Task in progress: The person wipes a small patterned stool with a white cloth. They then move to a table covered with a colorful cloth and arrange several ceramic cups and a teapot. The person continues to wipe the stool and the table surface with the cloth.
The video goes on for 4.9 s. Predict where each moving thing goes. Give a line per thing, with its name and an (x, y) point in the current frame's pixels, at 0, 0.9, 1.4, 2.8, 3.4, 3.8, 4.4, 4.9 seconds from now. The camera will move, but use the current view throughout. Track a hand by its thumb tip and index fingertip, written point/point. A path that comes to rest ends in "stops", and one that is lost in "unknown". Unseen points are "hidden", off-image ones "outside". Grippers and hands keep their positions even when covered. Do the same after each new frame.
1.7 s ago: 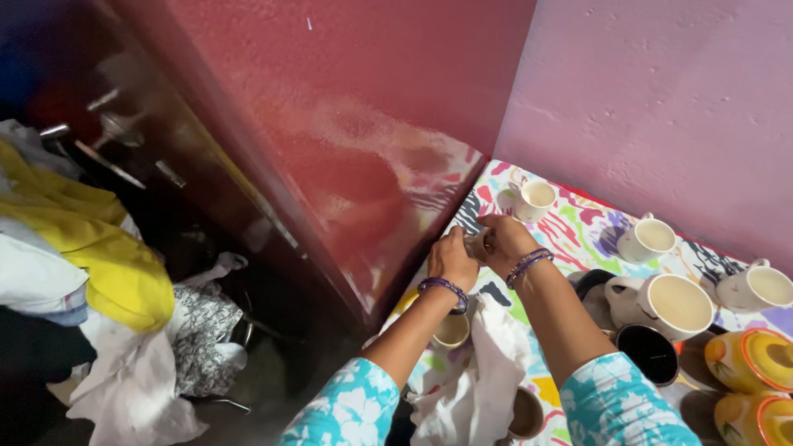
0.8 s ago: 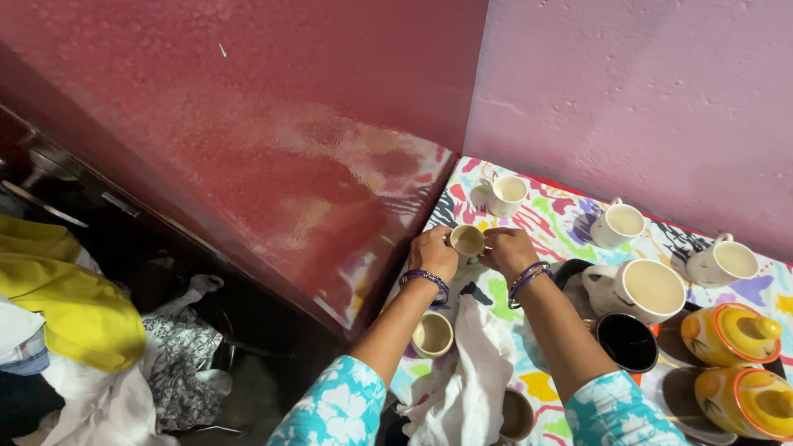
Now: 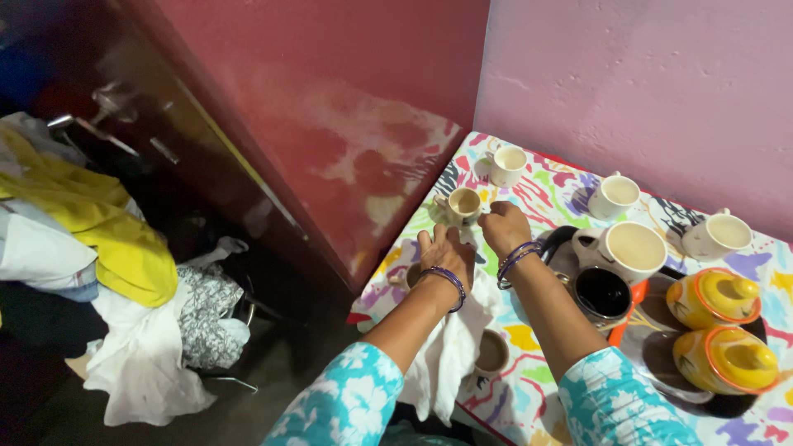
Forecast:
white cloth: (449, 347) (415, 339) outside outside outside outside outside outside
left hand: (458, 273)/(462, 262) (388, 276)/(389, 276) outside/(425, 421) outside outside outside outside outside
right hand: (483, 219)/(493, 205) (439, 314)/(434, 302) (472, 443)/(472, 384) outside outside outside outside outside

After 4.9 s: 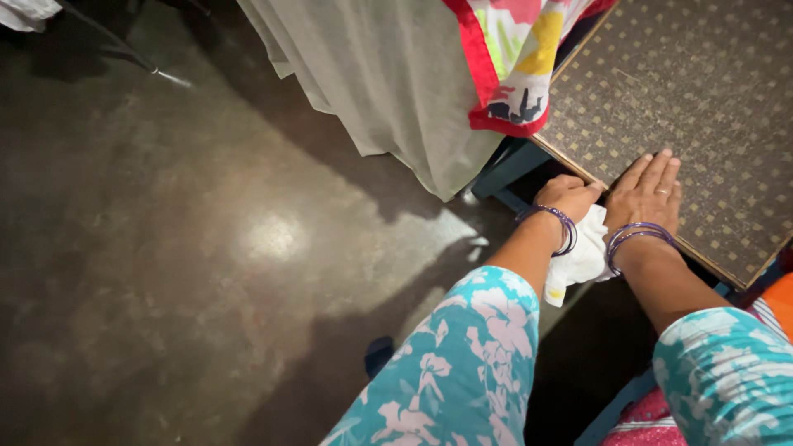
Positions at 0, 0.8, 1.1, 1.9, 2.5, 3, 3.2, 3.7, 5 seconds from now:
white cloth: (579, 256) (579, 276) (555, 292) (459, 348) (365, 344) (279, 293) (263, 296) (181, 308) (153, 222)
brown patterned stool: (682, 124) (688, 154) (663, 175) (571, 255) (463, 276) (354, 298) (336, 297) (294, 278) (244, 218)
left hand: (601, 185)/(587, 198) (604, 204)/(580, 208) (579, 224)/(559, 226) (479, 286)/(467, 288) (376, 286)/(370, 286) (294, 244)/(291, 246) (265, 244)/(273, 245) (214, 289)/(208, 254) (181, 322)/(206, 232)
right hand: (621, 204)/(653, 155) (628, 238)/(657, 183) (602, 257)/(630, 206) (495, 314)/(525, 284) (371, 322)/(399, 290) (235, 292)/(245, 288) (222, 289)/(231, 285) (248, 297)/(251, 257) (187, 336)/(211, 237)

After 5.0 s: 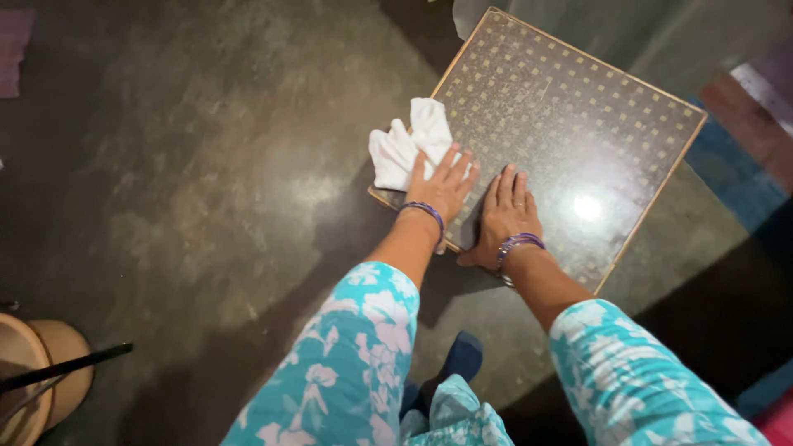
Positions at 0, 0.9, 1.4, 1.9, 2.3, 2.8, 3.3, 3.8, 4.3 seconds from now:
white cloth: (409, 146) (465, 202) (496, 185) (498, 173) stops
brown patterned stool: (545, 161) (513, 158) (513, 158) (513, 158) (516, 170) (504, 168) (510, 135) (491, 103) (479, 73)
left hand: (432, 250)/(475, 167) (463, 159)/(429, 143) (481, 132)/(443, 141) (450, 138)/(438, 136) (440, 110)/(432, 103) (437, 100)/(433, 104) (444, 72)/(440, 75) (429, 28)/(425, 29) outside
right hand: (462, 264)/(501, 174) (493, 174)/(490, 151) (515, 124)/(510, 109) (502, 91)/(505, 83) (508, 85)/(518, 65) (504, 67)/(517, 57) (513, 34)/(527, 23) (497, 4)/outside outside

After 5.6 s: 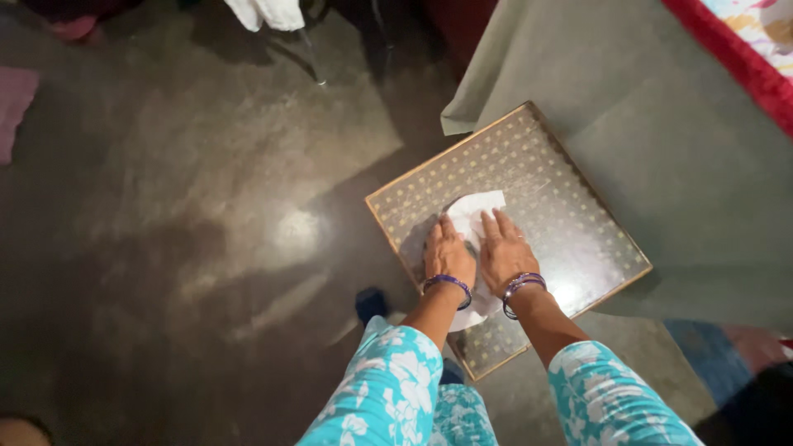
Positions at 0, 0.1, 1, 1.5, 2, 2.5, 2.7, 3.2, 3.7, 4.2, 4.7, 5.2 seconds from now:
white cloth: (475, 242) (468, 245) (457, 248) (450, 256) (442, 275) (460, 274) (460, 274) (460, 274) (460, 274) (460, 274) (468, 264) (512, 290)
brown patterned stool: (508, 235) (508, 235) (519, 230) (518, 240) (500, 246) (489, 236) (494, 230) (500, 226) (498, 232) (499, 235) (500, 226) (500, 226)
left hand: (461, 237)/(444, 213) (451, 250)/(431, 224) (412, 247)/(414, 254) (409, 259)/(409, 259) (451, 262)/(426, 227) (438, 264)/(391, 252) (440, 266)/(397, 251) (445, 293)/(417, 255) (457, 283)/(420, 251) (454, 280)/(419, 249) (487, 278)/(464, 237) (504, 290)/(495, 277)
right hand: (486, 246)/(488, 216) (466, 250)/(477, 223) (449, 285)/(469, 227) (450, 274)/(456, 227) (462, 264)/(475, 244) (513, 277)/(558, 253) (518, 277)/(560, 247) (527, 281)/(552, 251) (528, 278)/(549, 249) (524, 276)/(547, 247) (509, 282)/(542, 251) (532, 274)/(533, 253)

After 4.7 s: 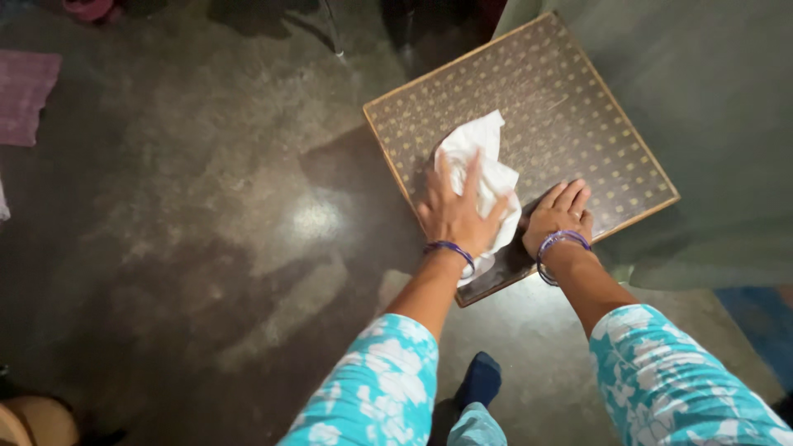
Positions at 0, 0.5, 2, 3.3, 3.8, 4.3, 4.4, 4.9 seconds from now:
white cloth: (480, 180) (522, 204) outside (716, 135) (569, 174) (558, 147) stops
left hand: (502, 205)/(476, 159) (521, 212)/(511, 199) outside (789, 44)/(790, 21) (654, 75)/(654, 44) outside outside outside
right hand: (527, 220)/(565, 186) (554, 197)/(555, 178) outside outside outside outside outside outside

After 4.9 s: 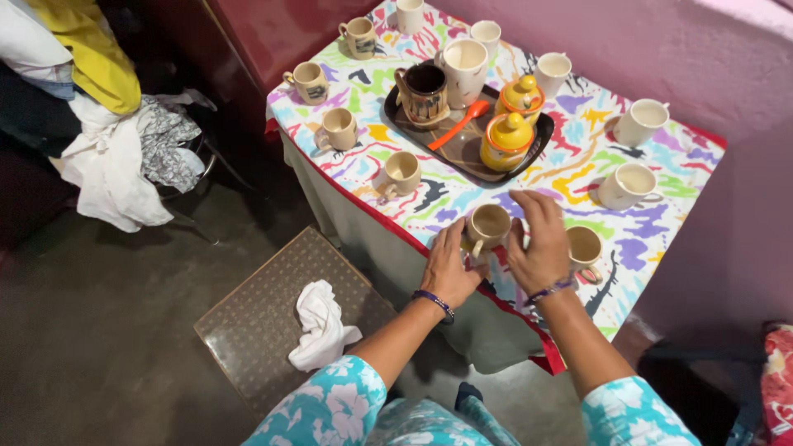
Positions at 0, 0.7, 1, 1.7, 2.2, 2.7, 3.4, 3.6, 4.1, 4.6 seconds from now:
left hand: (485, 267)/(461, 217) (479, 271)/(477, 253) (487, 264)/(474, 248) (477, 259)/(468, 243) (479, 261)/(471, 245) (467, 256)/(469, 238) (553, 286)/(551, 244) (569, 285)/(557, 230) (583, 276)/(562, 227) (595, 275)/(569, 226)
right hand: (516, 224)/(514, 195) (494, 249)/(513, 205) (493, 246)/(513, 207) (485, 246)/(508, 204) (485, 246)/(508, 210) (494, 251)/(514, 202) (600, 273)/(628, 245) (596, 279)/(627, 253) (595, 274)/(605, 263) (610, 267)/(620, 264)

